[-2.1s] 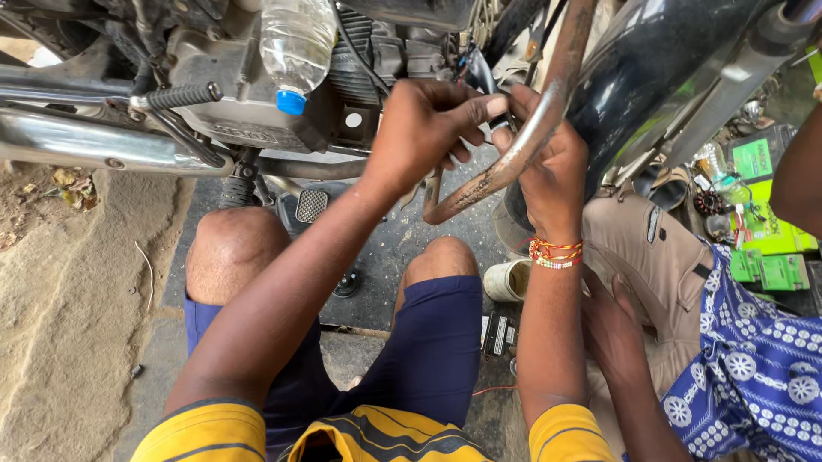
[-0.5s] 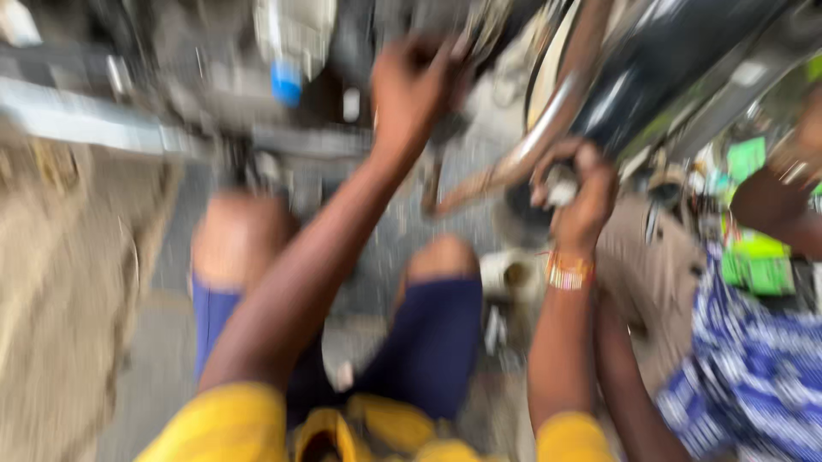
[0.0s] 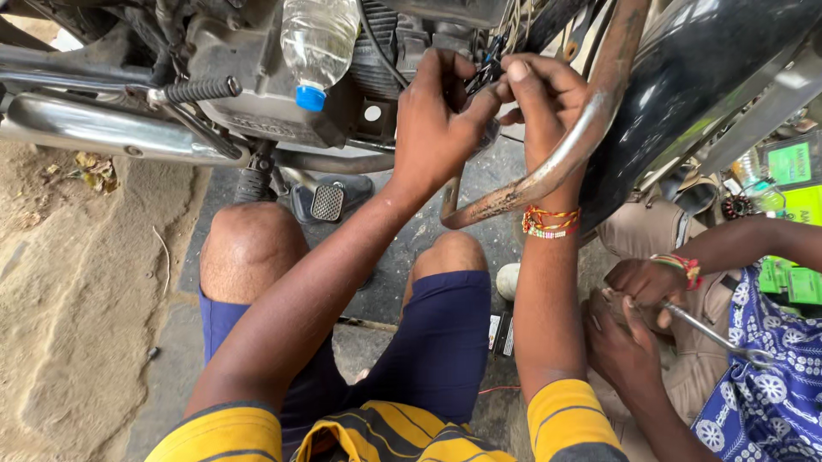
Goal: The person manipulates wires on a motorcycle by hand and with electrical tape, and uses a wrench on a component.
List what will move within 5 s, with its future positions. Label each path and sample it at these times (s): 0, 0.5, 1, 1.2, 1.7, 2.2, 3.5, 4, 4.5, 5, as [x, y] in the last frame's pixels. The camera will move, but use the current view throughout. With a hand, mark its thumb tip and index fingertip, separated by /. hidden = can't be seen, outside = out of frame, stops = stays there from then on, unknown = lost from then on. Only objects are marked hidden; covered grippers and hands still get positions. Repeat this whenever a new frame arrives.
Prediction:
black electrical tape roll: [556, 160] [541, 145] [526, 130] [533, 138] [533, 149] [537, 145] [516, 124] [510, 123] [517, 130] [524, 137]
wire bundle with plastic-wrapped part: [484, 74] [491, 77] [499, 76] [501, 76] [502, 88] [487, 98] [495, 90] [491, 93] [509, 96] [506, 95]
left hand: [494, 89]/[460, 77] [486, 53]/[490, 50] [513, 107]/[479, 32] [513, 115]/[479, 28] [517, 128]/[501, 48] [501, 67]/[501, 71] [499, 45]/[510, 36] [499, 38]/[513, 20] [509, 50]/[503, 58] [522, 58]/[523, 36]
right hand: [521, 68]/[510, 61] [519, 79]/[516, 59] [533, 72]/[513, 103] [533, 94]/[523, 113] [529, 103]/[517, 109] [527, 108]/[532, 106] [522, 63]/[524, 46] [512, 62]/[510, 54] [534, 63]/[530, 62] [532, 79]/[526, 48]

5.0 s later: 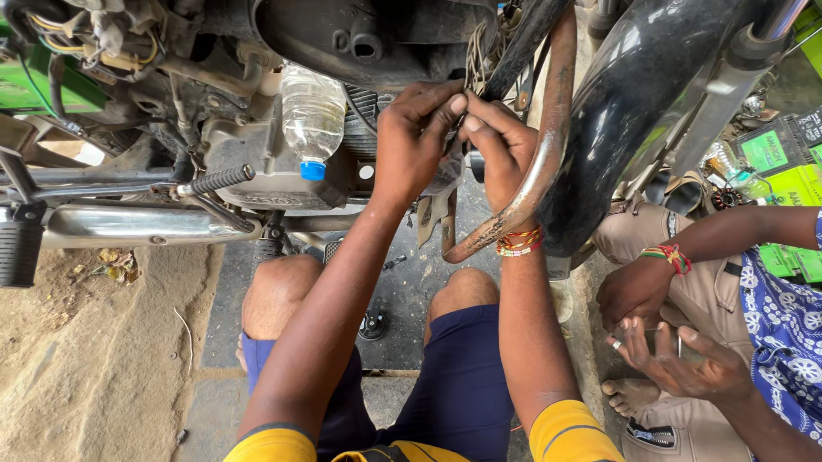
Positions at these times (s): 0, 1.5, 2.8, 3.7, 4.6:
black electrical tape roll: [477, 166] [468, 156] hidden [480, 159] [505, 204]
wire bundle with plastic-wrapped part: [453, 133] [447, 124] [467, 114] [450, 128] [503, 118]
left hand: [459, 102]/[458, 85] [445, 71]/[448, 95] [462, 85]/[460, 79] [468, 92]/[466, 81] [498, 120]/[500, 112]
right hand: [471, 118]/[462, 94] [461, 104]/[464, 81] [479, 93]/[484, 106] [479, 97]/[477, 105] [517, 155]/[515, 175]

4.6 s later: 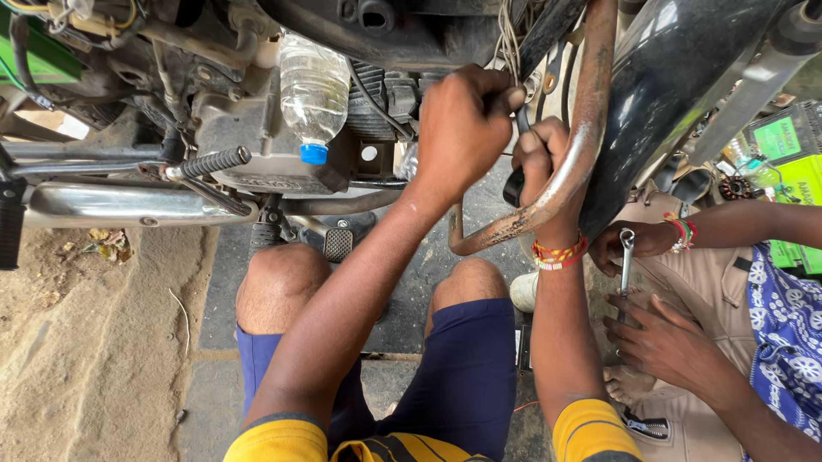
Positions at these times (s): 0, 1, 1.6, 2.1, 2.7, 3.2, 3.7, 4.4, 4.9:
black electrical tape roll: [515, 187] [516, 256] [512, 263] [498, 261] [482, 250] [467, 242] [454, 243] [456, 262] [459, 265]
wire bundle with plastic-wrapped part: [514, 92] [462, 111] [471, 123] [476, 118] [458, 116] [461, 94] [465, 70] stops
left hand: [508, 95]/[511, 86] [472, 85]/[472, 73] [490, 86]/[470, 81] [487, 81]/[470, 81] [460, 72]/[445, 82] [461, 97]/[444, 112] [531, 156]/[536, 147] unknown
right hand: [530, 134]/[527, 155] [548, 212]/[528, 201] [548, 220]/[527, 209] [544, 221]/[528, 218] [512, 210]/[499, 211] [491, 203]/[487, 213] [484, 214]/[487, 212] [475, 262]/[481, 259] [554, 325]/[560, 325]

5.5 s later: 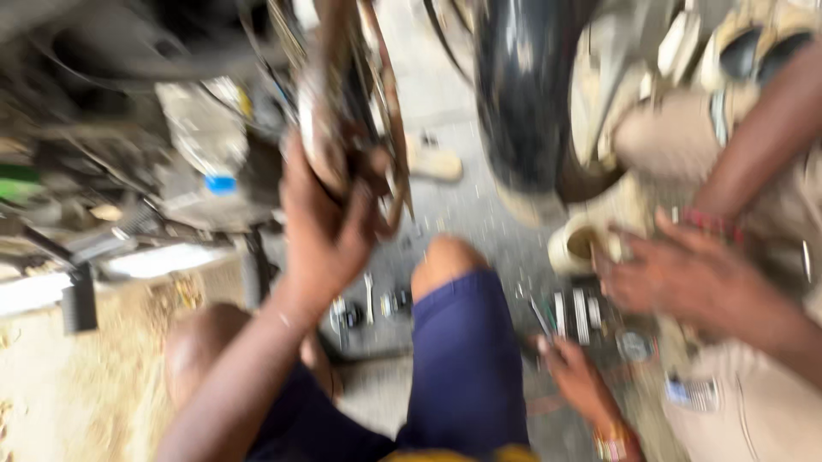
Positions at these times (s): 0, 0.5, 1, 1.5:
long silver ring wrench: [545, 323] [400, 140] [403, 130] [423, 138]
left hand: [361, 170]/[337, 115] [315, 146]/[296, 138] [319, 141]/[301, 144] [328, 135]/[304, 128]
right hand: [536, 322]/[528, 318] [402, 160]/[394, 130] [399, 147]/[394, 132] [426, 163]/[413, 145]

